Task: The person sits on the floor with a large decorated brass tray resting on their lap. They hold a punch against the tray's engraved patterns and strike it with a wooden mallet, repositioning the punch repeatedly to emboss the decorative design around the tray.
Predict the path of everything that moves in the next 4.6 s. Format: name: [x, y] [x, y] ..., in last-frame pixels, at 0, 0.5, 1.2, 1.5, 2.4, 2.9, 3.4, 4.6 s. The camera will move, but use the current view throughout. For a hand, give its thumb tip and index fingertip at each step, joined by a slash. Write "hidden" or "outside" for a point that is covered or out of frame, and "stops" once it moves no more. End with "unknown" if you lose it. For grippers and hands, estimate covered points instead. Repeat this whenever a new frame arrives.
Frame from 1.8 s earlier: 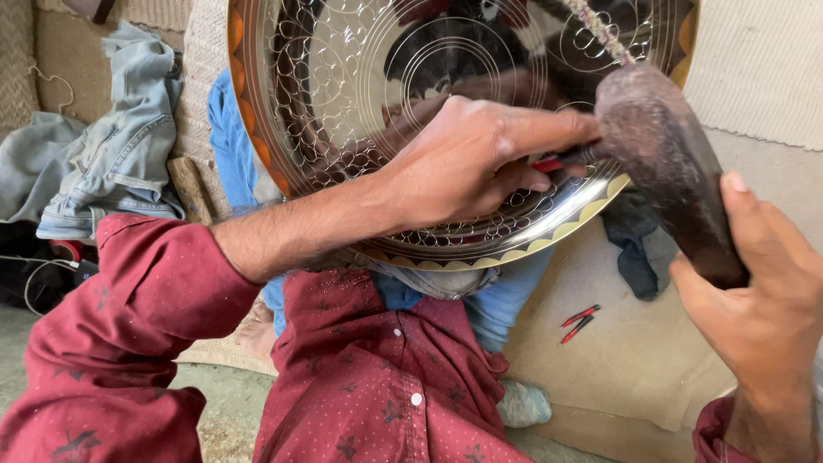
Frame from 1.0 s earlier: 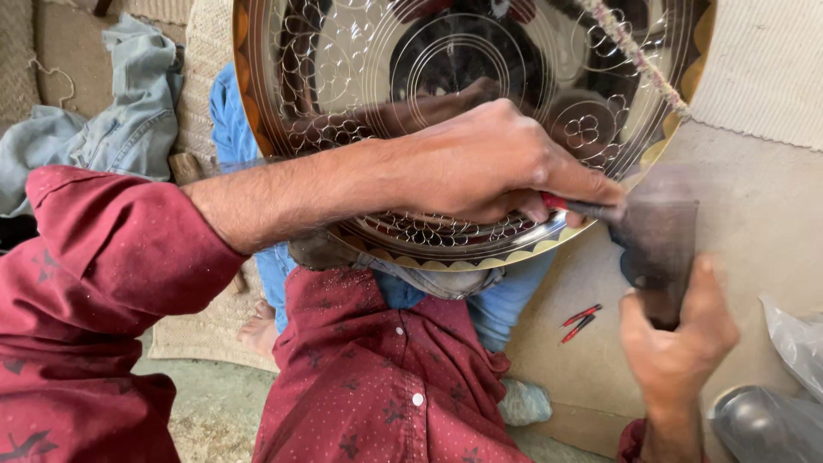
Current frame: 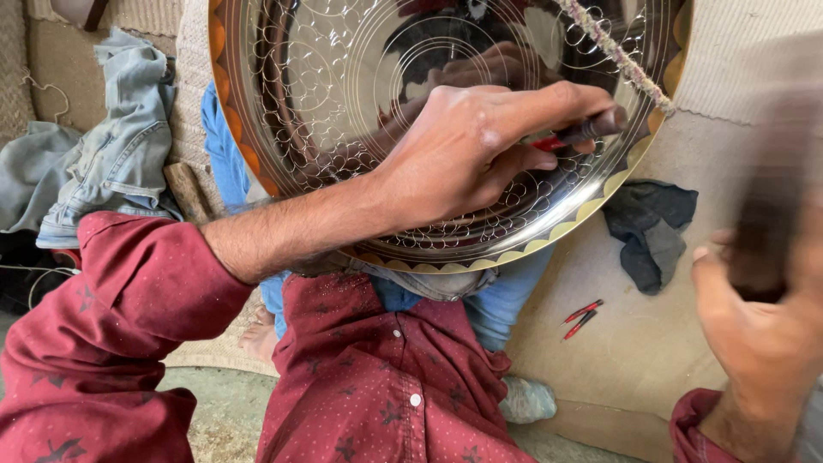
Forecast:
dark wooden mallet: [778, 174] [728, 245] [658, 132] [748, 106] [684, 236] [635, 331] [656, 222] [647, 102]
metal punch with red band: [561, 140] [574, 188] [521, 140] [507, 137] [567, 192] [544, 241] [560, 190] [460, 154]
left hand: [547, 161]/[597, 99] [541, 198]/[638, 179] [506, 151]/[549, 93] [506, 151]/[520, 100] [541, 207]/[637, 188] [520, 247]/[580, 280] [518, 186]/[614, 167] [474, 163]/[453, 125]
right hand: [689, 263]/[801, 207] [627, 273]/[763, 250] [704, 218]/[725, 184] [707, 200]/[707, 162] [621, 286]/[726, 257] [574, 288]/[646, 309] [617, 275]/[731, 261] [745, 197]/[696, 110]

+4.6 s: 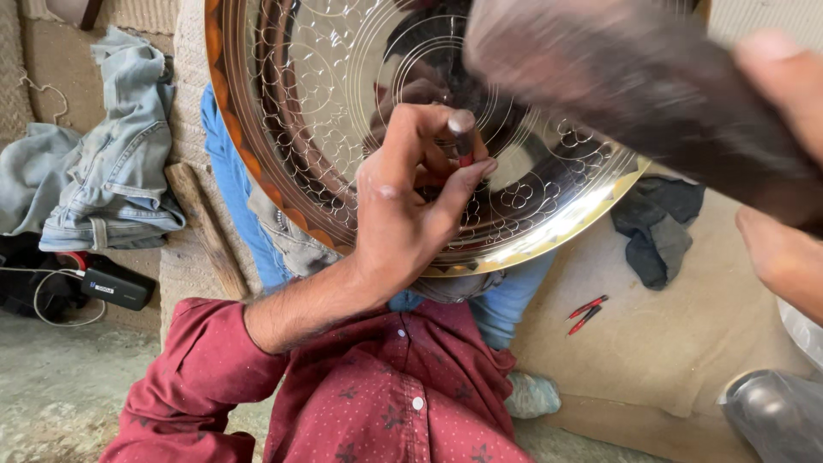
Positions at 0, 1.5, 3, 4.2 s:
dark wooden mallet: [656, 96] [686, 292] [734, 215] [704, 297]
metal punch with red band: [464, 153] [550, 215] [520, 147] [557, 233]
left hand: [478, 161]/[457, 124] [506, 224]/[589, 221] [519, 165]/[528, 88] [529, 237]/[622, 242]
right hand: [756, 194]/[707, 105] [584, 291]/[721, 299] [625, 249]/[722, 223] [611, 294]/[700, 291]

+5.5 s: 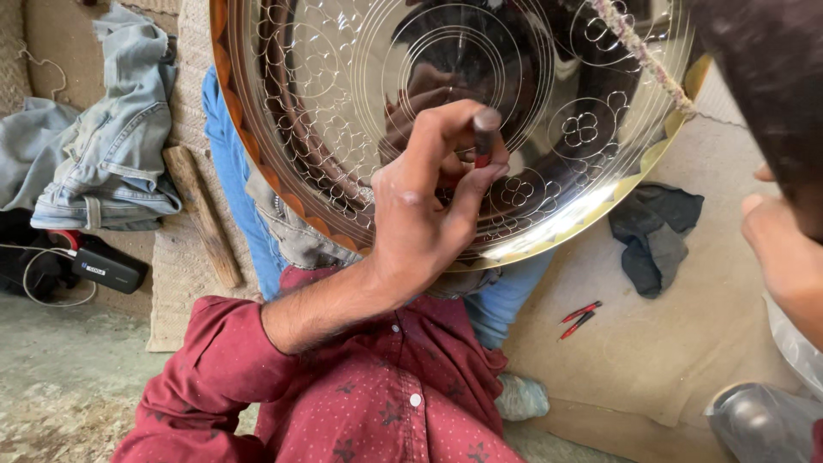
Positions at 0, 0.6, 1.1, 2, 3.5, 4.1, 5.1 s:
dark wooden mallet: [778, 84] [712, 125] [785, 302] [766, 222] [799, 81] [680, 155] [645, 372]
metal punch with red band: [484, 153] [532, 158] [544, 171] [548, 177] [495, 153] [539, 167] [536, 264]
left hand: [490, 162]/[477, 119] [532, 169]/[560, 122] [536, 189]/[595, 135] [533, 202]/[600, 148] [507, 168]/[502, 109] [533, 187]/[570, 127] [509, 266]/[568, 298]
right hand: [719, 211]/[761, 123] [740, 211]/[771, 162] [718, 287]/[746, 290] [668, 269]/[812, 209] [744, 210]/[762, 105] [722, 241]/[755, 144] [597, 312]/[623, 322]

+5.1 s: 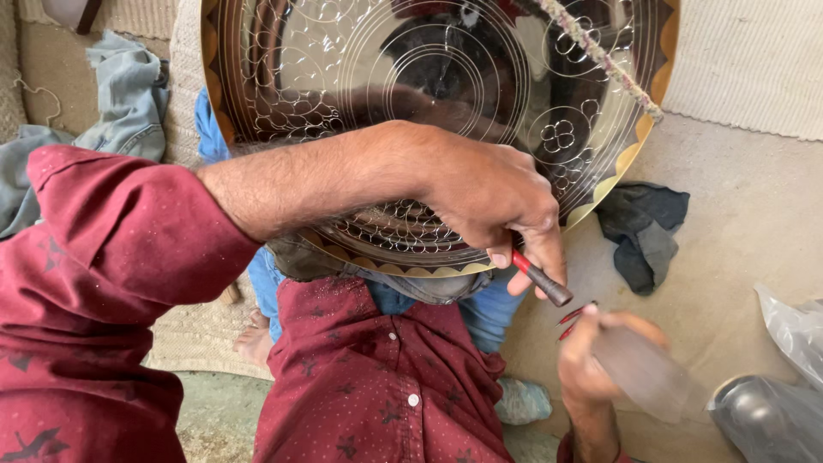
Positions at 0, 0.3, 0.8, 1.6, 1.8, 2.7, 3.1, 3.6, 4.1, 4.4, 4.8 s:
dark wooden mallet: [643, 369] [630, 328] [724, 308] [675, 88] [628, 94] [656, 171] [695, 258] [635, 233] [629, 105] [628, 101] [762, 83]
metal punch with red band: [529, 268] [537, 181] [535, 201] [467, 177] [468, 179] [527, 190] [544, 230] [537, 213] [482, 181] [471, 185] [481, 178]
left hand: [503, 270]/[561, 299] [526, 190]/[577, 156] [512, 219]/[584, 169] [477, 186]/[462, 137] [478, 194]/[460, 144] [515, 206]/[560, 148] [525, 246]/[599, 214] [520, 227]/[587, 180] [490, 199]/[490, 139] [486, 201]/[465, 148] [495, 199]/[481, 135]
right hand: [593, 312]/[619, 321] [544, 279]/[599, 280] [640, 292]/[780, 291] [732, 198]/[667, 101] [703, 189]/[650, 65] [693, 252]/[732, 168] [634, 299]/[706, 271] [643, 285]/[687, 235] [681, 188]/[689, 76] [719, 188]/[652, 90] [714, 216]/[721, 107]

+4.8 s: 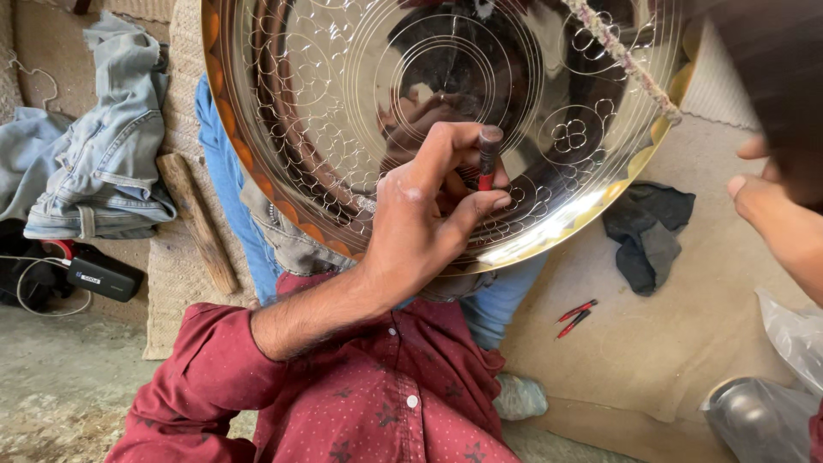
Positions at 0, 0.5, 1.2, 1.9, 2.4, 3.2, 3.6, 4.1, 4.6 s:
dark wooden mallet: [778, 84] [731, 136] [637, 291] [666, 123] [617, 159] [705, 183] [710, 270] [716, 411] [645, 300]
metal punch with red band: [486, 174] [533, 194] [542, 262] [504, 188] [492, 184] [545, 215] [548, 252] [536, 283] [540, 265]
left hand: [500, 195]/[488, 130] [532, 218]/[568, 153] [512, 270]/[595, 272] [490, 206]/[524, 138] [496, 204]/[497, 139] [534, 241]/[591, 180] [512, 249]/[606, 243] [504, 286]/[592, 309] [496, 266]/[589, 265]
right hand: [721, 218]/[734, 108] [679, 250]/[717, 157] [620, 303]/[667, 296] [673, 227]/[713, 98] [708, 226]/[645, 126] [668, 272]/[745, 176] [637, 312]/[701, 287] [624, 328]/[657, 337] [613, 314]/[624, 304]

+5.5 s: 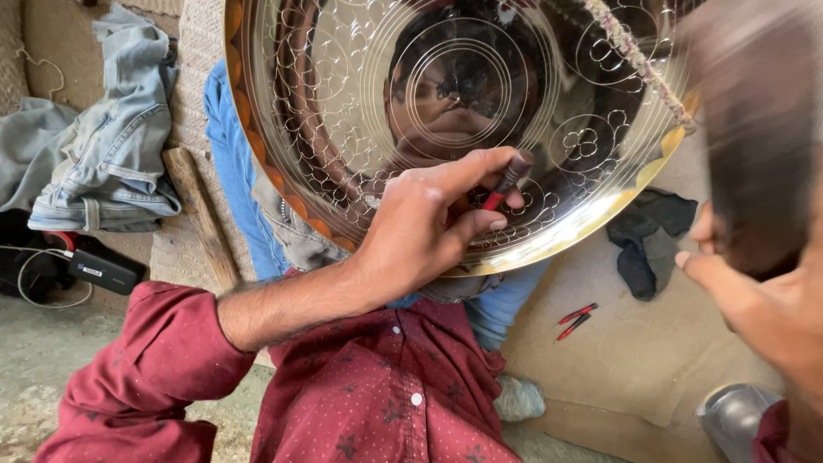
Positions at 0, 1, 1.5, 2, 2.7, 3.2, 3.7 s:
dark wooden mallet: [759, 135] [799, 236] [720, 176] [776, 283] [632, 285] [632, 281] [720, 373]
metal punch with red band: [498, 194] [527, 200] [543, 224] [535, 230] [532, 260] [540, 196] [537, 230]
left hand: [497, 217]/[526, 145] [524, 231]/[551, 151] [522, 249]/[579, 192] [524, 255]/[582, 200] [501, 272]/[577, 264] [525, 228]/[586, 170] [517, 245]/[589, 218]
right hand: [680, 246]/[719, 185] [710, 254]/[740, 250] [663, 274]/[731, 169] [686, 291]/[725, 283] [614, 328]/[672, 310] [532, 288]/[597, 268] [621, 329]/[744, 361]

